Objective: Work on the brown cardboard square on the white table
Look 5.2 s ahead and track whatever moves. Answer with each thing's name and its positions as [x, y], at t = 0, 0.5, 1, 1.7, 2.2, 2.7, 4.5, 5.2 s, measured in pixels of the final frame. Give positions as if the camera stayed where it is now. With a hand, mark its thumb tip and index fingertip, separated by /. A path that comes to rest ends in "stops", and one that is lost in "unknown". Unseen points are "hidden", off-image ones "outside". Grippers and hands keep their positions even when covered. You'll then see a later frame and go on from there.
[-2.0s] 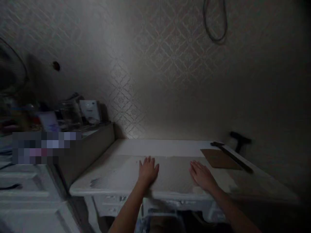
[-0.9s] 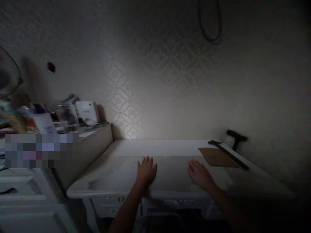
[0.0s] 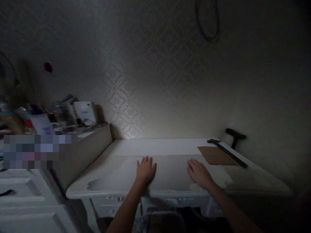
brown cardboard square: [216, 155] [198, 155] [183, 154] [163, 153] stops
small metal nail: hidden hidden hidden hidden [158, 153] [158, 153] [137, 146] [137, 146]
left hand: [155, 164]/[152, 160] [155, 164]/[152, 160] [155, 164]/[152, 160] [155, 159]/[153, 153] [156, 154]/[155, 155] [156, 154]/[155, 156] unknown

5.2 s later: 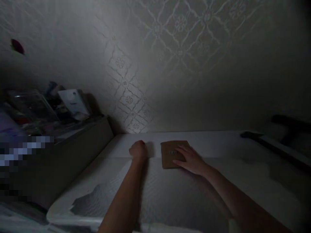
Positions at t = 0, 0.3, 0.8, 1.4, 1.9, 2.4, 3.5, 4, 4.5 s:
small metal nail: hidden hidden [172, 152] [144, 144] stops
small metal nail: hidden hidden hidden hidden hidden [174, 153] [145, 143] stops
left hand: [143, 147]/[144, 146] [155, 145]/[156, 143] [170, 153]/[171, 154] [143, 146]/[143, 146] [158, 144]/[158, 143] [173, 153]/[173, 153] [142, 144]/[142, 144] [160, 144]/[161, 143] [176, 153]/[178, 152]

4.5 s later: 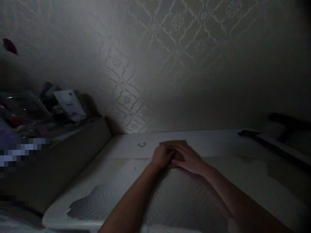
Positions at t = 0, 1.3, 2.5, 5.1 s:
brown cardboard square: [174, 153] hidden [174, 154] [95, 167]
black hammer: [274, 148] [274, 148] [274, 148] [124, 157]
small metal nail: [174, 152] [174, 153] [144, 143] hidden
left hand: [175, 152]/[177, 152] [175, 155]/[178, 153] [142, 144]/[142, 144] [114, 171]/[112, 165]

